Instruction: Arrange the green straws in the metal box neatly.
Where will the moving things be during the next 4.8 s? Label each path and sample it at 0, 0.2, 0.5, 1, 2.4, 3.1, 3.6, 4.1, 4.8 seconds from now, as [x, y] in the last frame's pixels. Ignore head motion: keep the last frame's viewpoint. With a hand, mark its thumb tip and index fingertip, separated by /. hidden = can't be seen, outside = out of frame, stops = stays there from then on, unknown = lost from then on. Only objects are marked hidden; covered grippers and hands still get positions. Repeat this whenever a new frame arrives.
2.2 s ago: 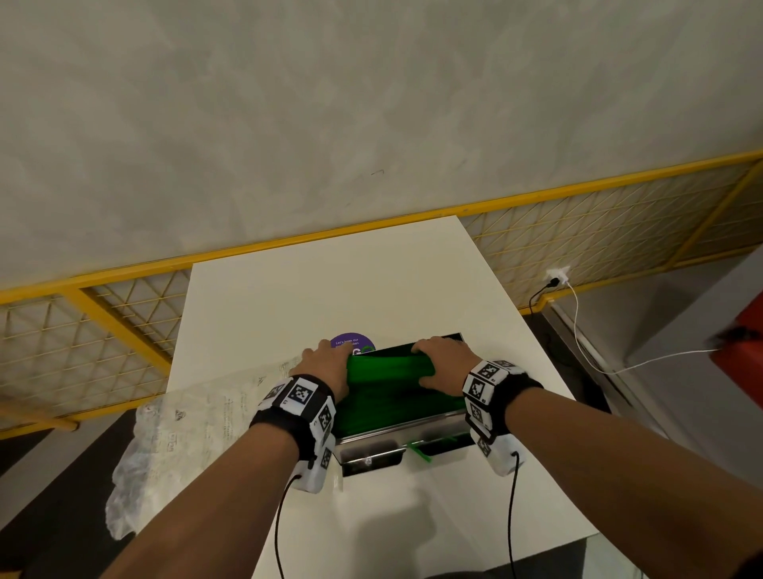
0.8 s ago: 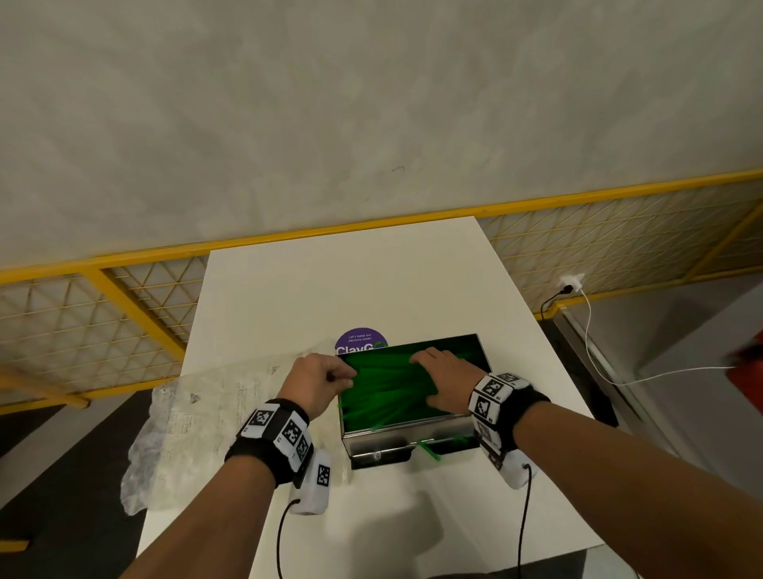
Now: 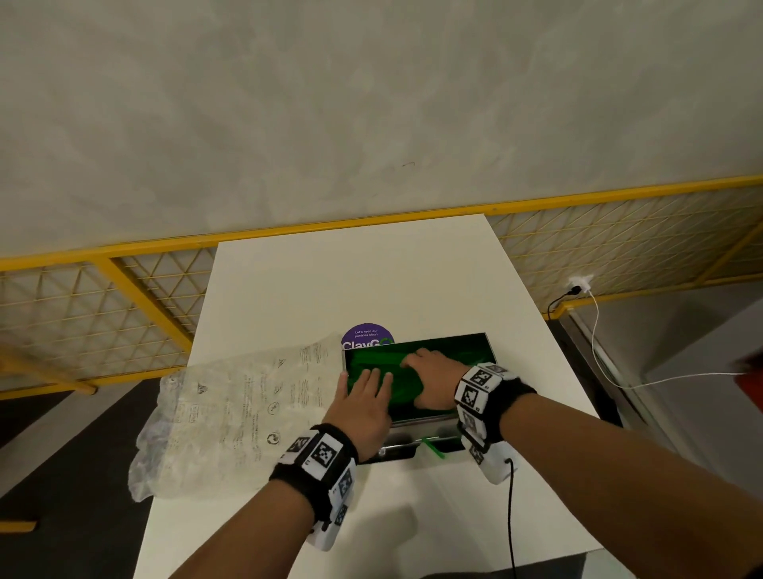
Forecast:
bunch of green straws: [403, 377] [402, 381] [400, 387] [384, 385] [411, 384] [411, 385] [408, 386] [404, 388] [388, 393]
left hand: [385, 408]/[386, 369] [397, 406]/[390, 377] [386, 404]/[393, 375] [376, 409]/[394, 378] [355, 353]/[366, 330] [385, 411]/[389, 375] [370, 413]/[380, 359] [406, 410]/[394, 400] [392, 425]/[395, 399]
right hand: [415, 403]/[406, 369] [407, 390]/[402, 371] [379, 367]/[372, 362] [361, 372]/[365, 369] [424, 267]/[411, 268] [428, 412]/[422, 369] [433, 413]/[425, 375] [393, 363]/[385, 360] [366, 380]/[366, 370]

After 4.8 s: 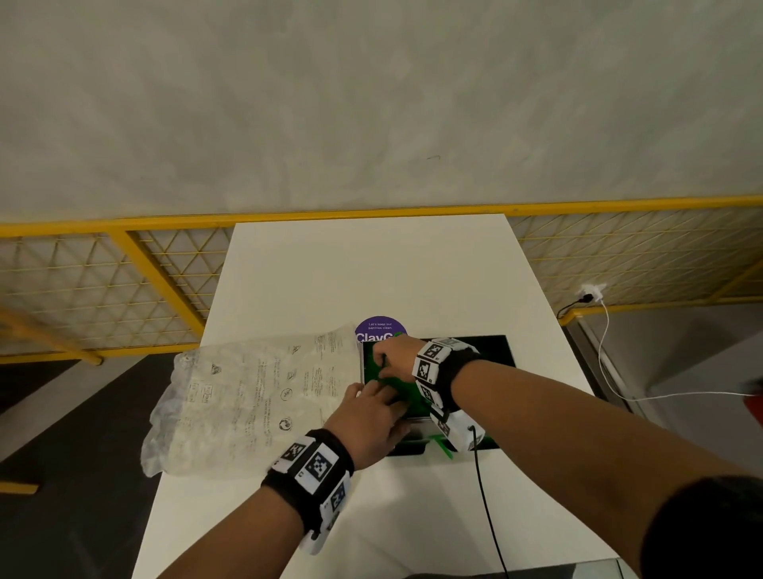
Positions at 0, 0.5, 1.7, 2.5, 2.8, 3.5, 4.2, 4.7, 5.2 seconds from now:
bunch of green straws: [408, 388] [408, 388] [429, 379] [443, 390] [443, 390] [443, 390] [447, 387] [442, 384] [442, 382]
pair of green straws: hidden hidden [407, 335] [458, 296] [417, 329] [409, 360] hidden hidden hidden
left hand: [409, 420]/[411, 395] [393, 416]/[402, 388] [405, 411]/[413, 410] [405, 380]/[407, 342] [442, 347]/[426, 335] [385, 342]/[376, 334] [413, 394]/[418, 360] [389, 405]/[413, 354] [393, 392]/[410, 346]
right hand: [382, 373]/[381, 363] [379, 375]/[391, 366] [398, 341]/[405, 342] [457, 262]/[452, 253] [409, 316]/[396, 304] [453, 371]/[450, 370] [463, 403]/[446, 367] [453, 408]/[448, 362] [450, 399]/[457, 351]

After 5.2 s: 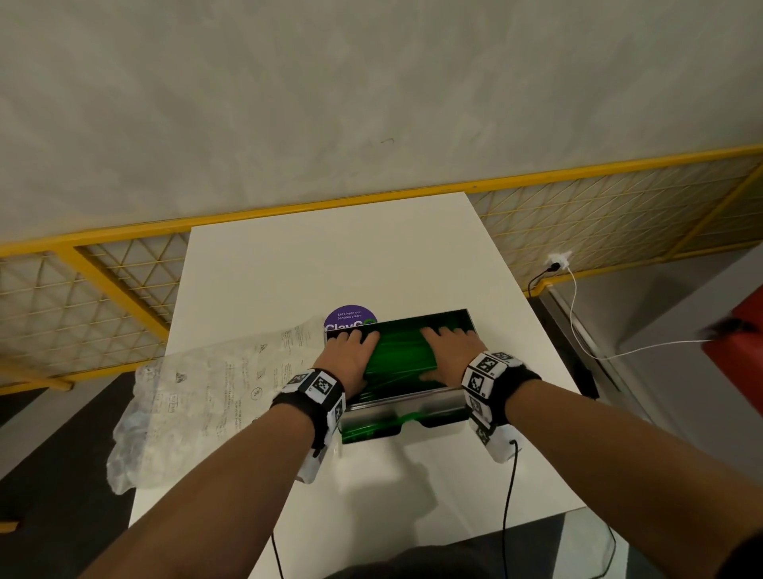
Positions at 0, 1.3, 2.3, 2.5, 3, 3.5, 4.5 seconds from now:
left hand: [363, 377]/[375, 330] [385, 372]/[377, 325] [359, 383]/[358, 374] [371, 365]/[370, 345] [360, 387]/[358, 362] [357, 390]/[355, 362] [359, 388]/[361, 375]
right hand: [419, 377]/[423, 330] [449, 353]/[429, 332] [443, 374]/[420, 348] [432, 364]/[417, 339] [440, 379]/[427, 356] [436, 380]/[433, 352] [437, 383]/[426, 354]

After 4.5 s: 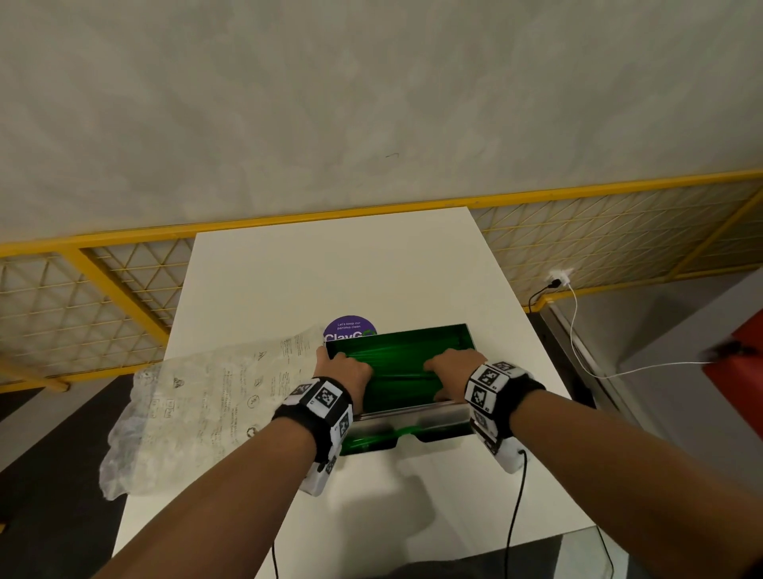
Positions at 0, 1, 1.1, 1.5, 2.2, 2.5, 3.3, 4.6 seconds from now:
left hand: [356, 400]/[359, 387] [358, 401]/[360, 389] [357, 398]/[359, 387] [361, 389]/[367, 356] [366, 373]/[369, 363] [380, 380]/[373, 367] [372, 391]/[369, 367] [361, 385]/[364, 375]
right hand: [435, 397]/[424, 368] [442, 387]/[433, 376] [442, 386]/[439, 378] [437, 378]/[427, 358] [421, 383]/[409, 356] [411, 373]/[409, 345] [429, 385]/[415, 355] [431, 380]/[425, 359]

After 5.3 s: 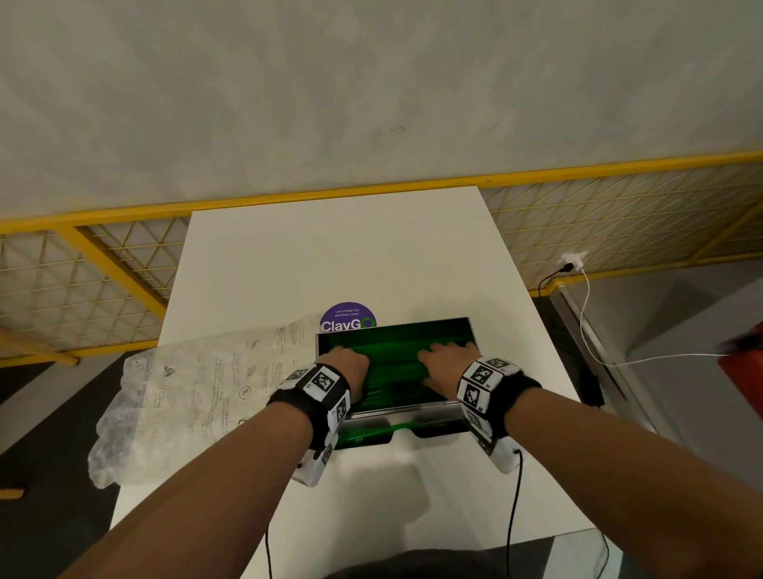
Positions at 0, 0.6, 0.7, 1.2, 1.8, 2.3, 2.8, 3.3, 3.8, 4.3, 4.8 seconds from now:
left hand: [354, 389]/[356, 371] [370, 387]/[375, 345] [374, 390]/[378, 350] [369, 388]/[376, 360] [385, 389]/[367, 384] [363, 394]/[351, 400] [370, 378]/[357, 365] [366, 378]/[369, 370] [350, 396]/[337, 343] stops
right hand: [423, 380]/[421, 357] [417, 380]/[415, 339] [416, 387]/[412, 347] [421, 384]/[408, 348] [402, 388]/[412, 363] [392, 394]/[404, 373] [412, 369]/[428, 340] [407, 370]/[415, 354] [390, 474]/[375, 434] [372, 469]/[365, 425] [358, 479]/[344, 418]

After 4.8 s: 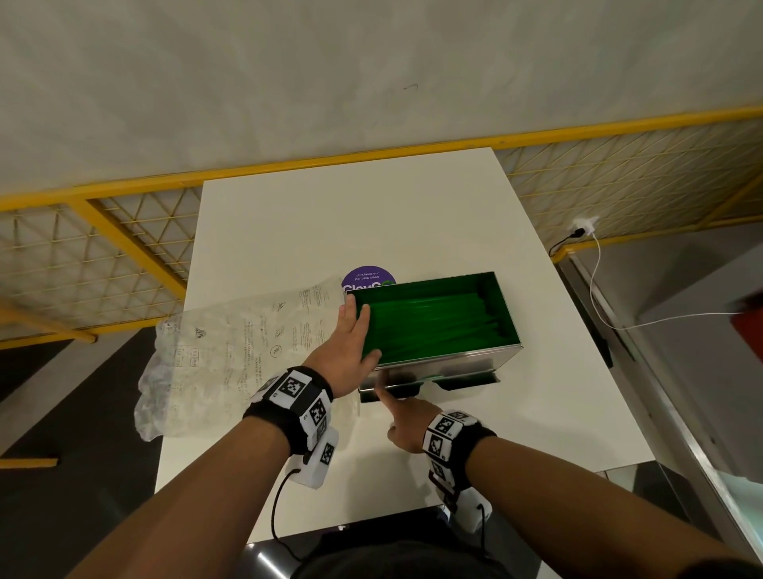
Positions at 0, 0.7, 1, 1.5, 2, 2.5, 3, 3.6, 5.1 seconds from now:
left hand: [379, 350]/[364, 303] [376, 350]/[364, 303] [390, 335]/[388, 301] [420, 336]/[400, 345] [410, 342]/[394, 352] [413, 342]/[396, 338] [374, 336]/[381, 332] [414, 342]/[398, 344] [431, 351]/[395, 364]
right hand: [390, 428]/[373, 373] [425, 418]/[414, 362] [438, 367]/[428, 354] [446, 335]/[451, 331] [447, 340]/[463, 359] [444, 331]/[437, 313] [441, 332]/[453, 332] [435, 332]/[448, 337] [440, 339]/[450, 339]

